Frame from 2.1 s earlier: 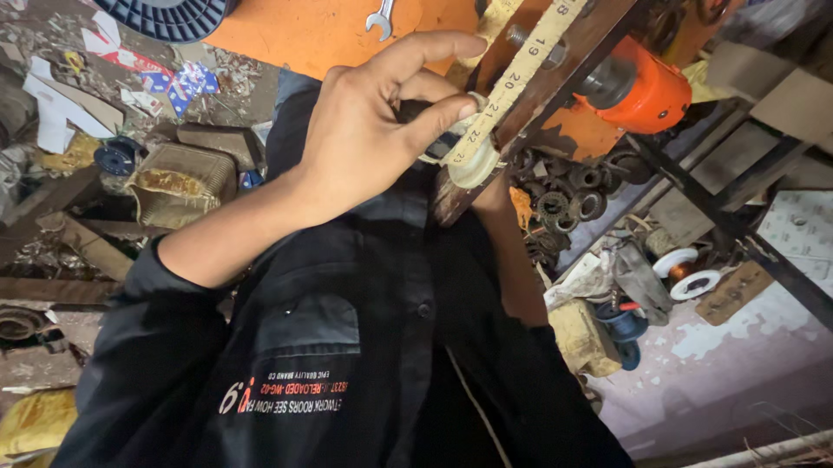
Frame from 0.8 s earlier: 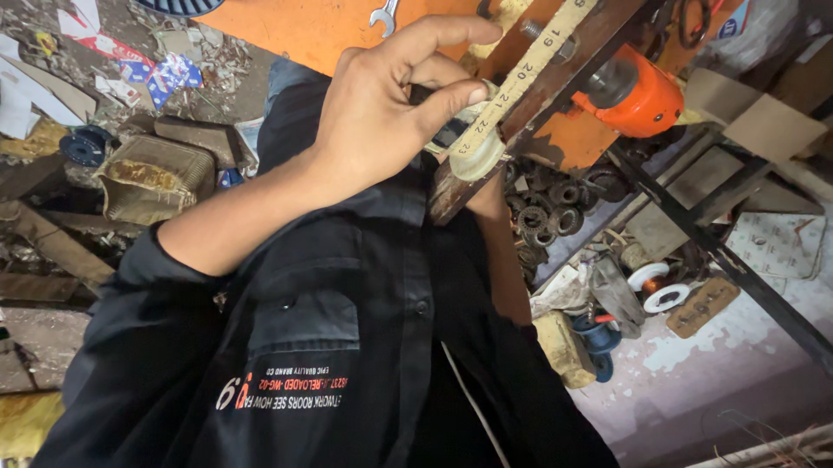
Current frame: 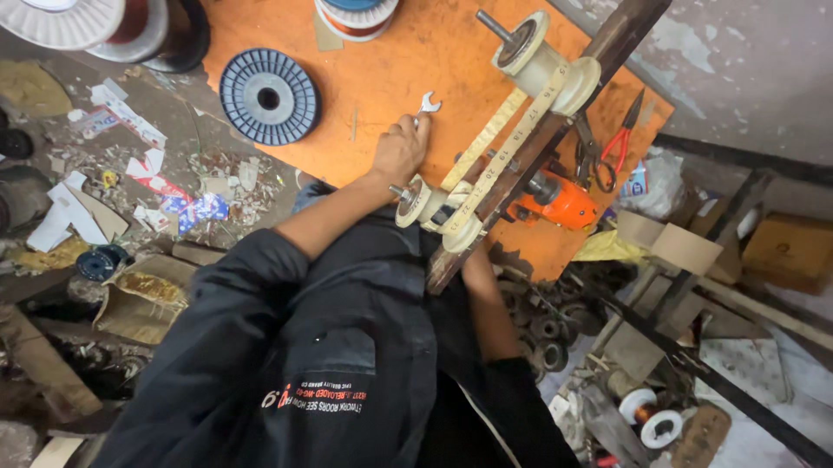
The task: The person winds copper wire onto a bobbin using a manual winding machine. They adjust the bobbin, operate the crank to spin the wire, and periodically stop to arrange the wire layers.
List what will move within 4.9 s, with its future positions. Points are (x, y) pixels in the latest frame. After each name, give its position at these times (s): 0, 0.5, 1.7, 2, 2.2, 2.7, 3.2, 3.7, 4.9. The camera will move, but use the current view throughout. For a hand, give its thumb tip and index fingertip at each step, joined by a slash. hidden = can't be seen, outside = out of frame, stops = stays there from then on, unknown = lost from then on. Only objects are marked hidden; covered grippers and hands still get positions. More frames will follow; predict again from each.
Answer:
silver open-end wrench: (422, 114) (354, 163) (355, 235) (352, 242) (361, 241) (382, 206) (350, 169) (365, 243) hidden
wooden winding arm with two cream bobbins: (540, 146) (485, 149) (512, 145) (525, 142) (533, 141) (550, 147) (553, 149) (539, 147) (566, 162)
left hand: (415, 136)/(419, 111) (347, 152)/(372, 150) (350, 261)/(357, 220) (348, 261)/(357, 220) (353, 265)/(364, 226) (391, 206)/(398, 197) (350, 185)/(348, 167) (360, 264)/(367, 229) (385, 282)/(376, 219)
right hand: (457, 220)/(456, 210) (492, 198)/(466, 200) (470, 217)/(462, 206) (467, 221)/(458, 210) (470, 223)/(462, 211) (488, 231)/(478, 212) (492, 229)/(482, 210) (481, 238)/(461, 222) (493, 237)/(482, 215)

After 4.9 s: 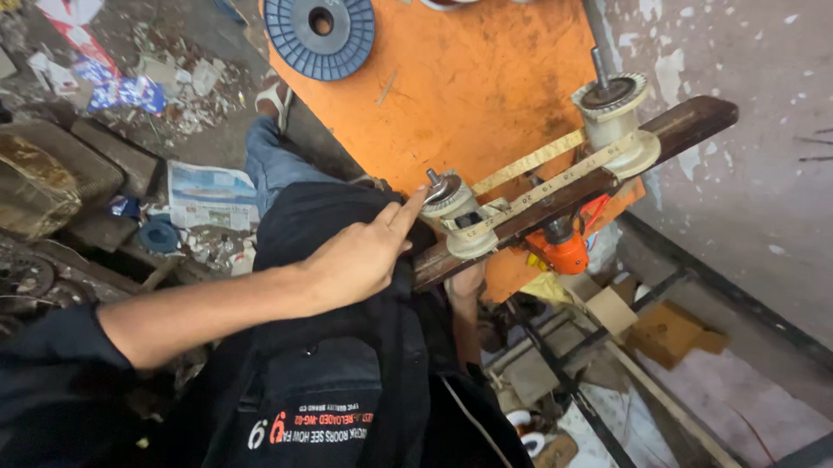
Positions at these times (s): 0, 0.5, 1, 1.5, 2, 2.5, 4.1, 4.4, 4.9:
yellow measuring tape: (552, 186) (552, 186) (552, 186) (552, 186) (565, 165) (557, 163) outside outside outside
silver open-end wrench: hidden hidden hidden (418, 112) hidden hidden (463, 142) stops
wooden winding arm with two cream bobbins: (566, 199) (585, 210) (577, 201) (519, 153) (518, 164) (526, 176) (539, 141) stops
left hand: (400, 251)/(419, 185) (404, 191)/(438, 168) (435, 177)/(458, 165) (424, 154)/(435, 124) (503, 171)/(509, 144) (517, 173)/(510, 148) outside outside unknown
right hand: (477, 241)/(470, 216) (483, 245)/(475, 225) (496, 250)/(484, 222) (452, 192)/(452, 178) (414, 215)/(431, 194) (422, 204)/(431, 187) outside (350, 35)/(357, 27) outside

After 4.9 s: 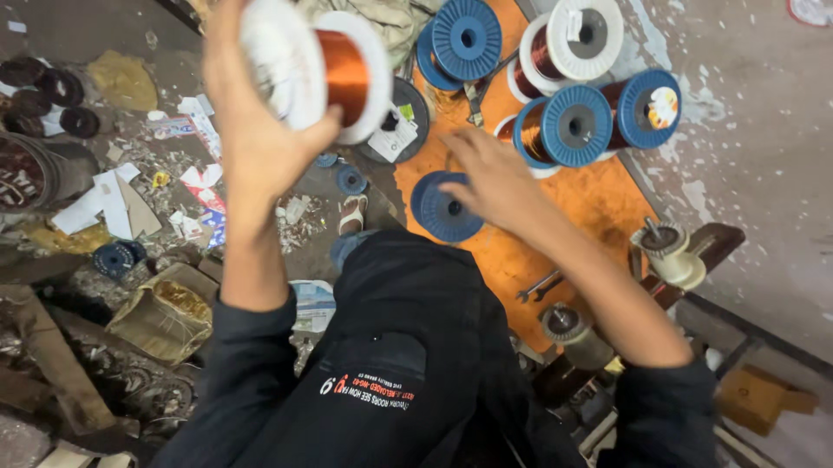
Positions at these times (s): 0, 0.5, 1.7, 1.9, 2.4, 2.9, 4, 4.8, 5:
yellow measuring tape: (449, 104) (449, 104) (449, 104) (449, 104) (449, 104) (449, 104) (449, 104) (449, 104) (443, 137)
white spool of copper wire: (319, 72) (290, 171) (413, 219) stops
black spool of copper wire: (397, 124) (424, 161) (523, 343) (515, 361) (495, 414) outside (410, 378) (466, 315) (468, 320)
left hand: (329, 119)/(250, 18) (310, 199)/(264, 128) (519, 424)/(502, 335) (531, 450)/(504, 377) outside/(474, 430) outside (404, 353)/(416, 357) (442, 287)/(439, 276) unknown
right hand: (443, 194)/(444, 133) (422, 195)/(421, 102) (540, 447)/(555, 404) (556, 462)/(564, 443) outside outside (431, 393)/(437, 382) (484, 332)/(481, 337) (487, 336)/(486, 343)

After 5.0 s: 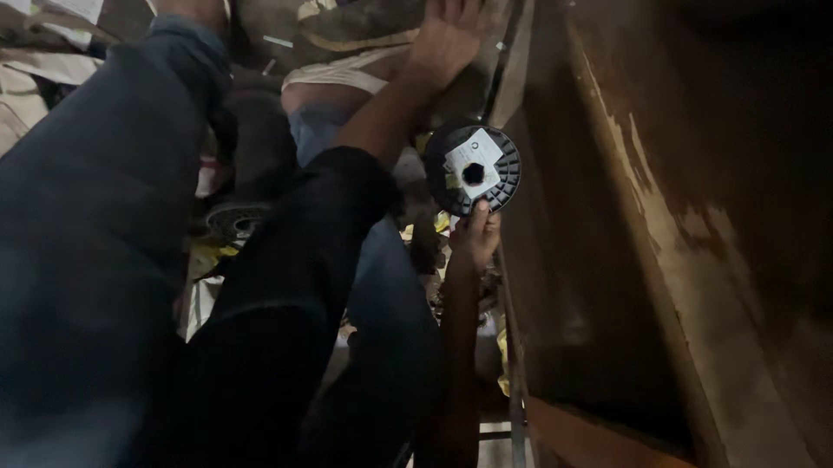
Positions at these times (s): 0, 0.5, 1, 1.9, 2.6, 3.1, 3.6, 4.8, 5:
yellow measuring tape: (374, 46) (428, 160) outside hidden hidden hidden hidden hidden hidden
black spool of copper wire: (472, 170) (531, 91) (426, 42) stops
right hand: (485, 204)/(473, 212) (533, 125)/(526, 117) (462, 94)/(462, 100) (467, 242)/(470, 222) (521, 261)/(512, 233) (506, 335)/(504, 318) outside/(616, 453) outside outside

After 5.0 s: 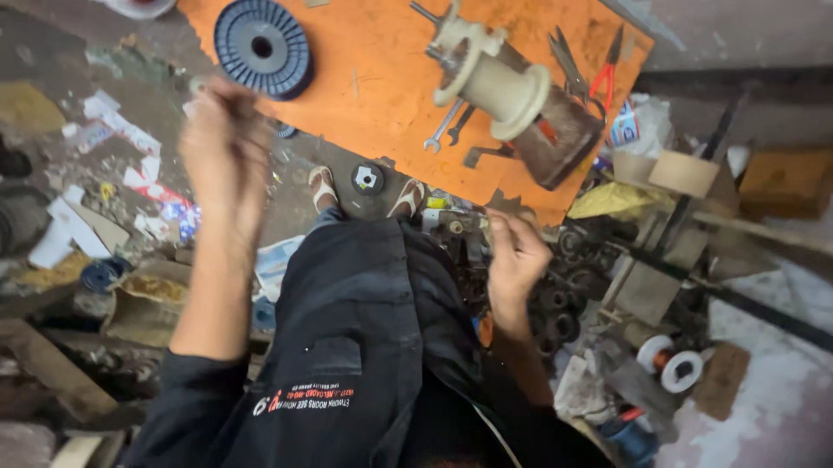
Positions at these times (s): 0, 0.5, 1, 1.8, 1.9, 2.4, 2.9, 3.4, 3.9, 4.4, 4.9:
wooden winding arm with two cream bobbins: (527, 97) (527, 97) (524, 101) (530, 91) (534, 94) (537, 81) (535, 93) (507, 75) (522, 94) (516, 24) outside
left hand: (199, 99)/(219, 92) (426, 178)/(443, 169) (403, 68)/(410, 53) (402, 54)/(412, 38) (401, 55)/(413, 44) (394, 64)/(406, 49) (397, 63)/(399, 49) (397, 73)/(410, 59) (403, 65)/(426, 69) (387, 135)/(390, 132) (370, 165)/(372, 162)
right hand: (490, 219)/(490, 212) (515, 210)/(526, 201) (555, 98)/(571, 87) (558, 76)/(576, 62) (558, 70)/(578, 56) (556, 74)/(575, 61) (546, 85)/(563, 69) (515, 33)/(531, 15) (418, 204)/(425, 197) (526, 151)/(541, 127) (522, 145)/(542, 139)

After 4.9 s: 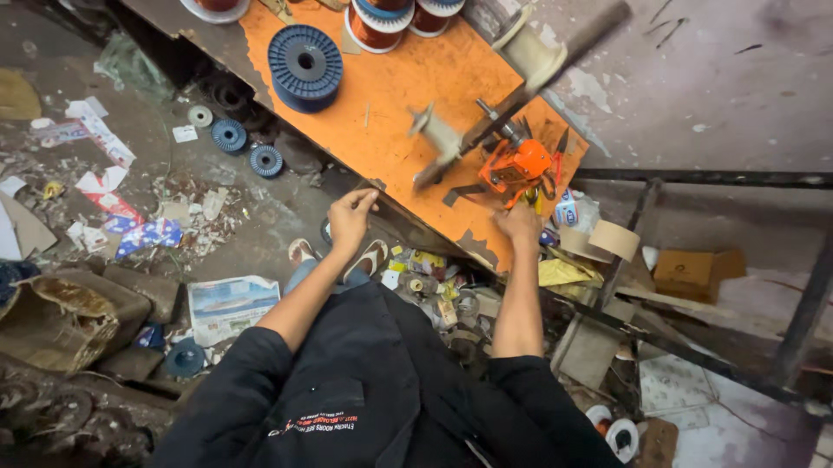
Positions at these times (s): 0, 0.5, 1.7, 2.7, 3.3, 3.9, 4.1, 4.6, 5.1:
wooden winding arm with two cream bobbins: (508, 107) (487, 137) (473, 136) (487, 133) (485, 131) (488, 122) (481, 139) (479, 130) (485, 127)
orange winder crank handle: (518, 208) (525, 216) (548, 178) (571, 190) (528, 196) (564, 201) (571, 184) (524, 204) (559, 202)
left hand: (374, 192)/(375, 192) (373, 183)/(376, 183) (383, 169)/(386, 171) stops
right hand: (494, 212)/(510, 212) (506, 216)/(518, 231) (542, 152)/(539, 164) (605, 156)/(594, 178) (525, 172)/(521, 184) (596, 176)/(588, 199) (608, 150)/(598, 171) (520, 183)/(519, 186) (596, 178)/(584, 200)

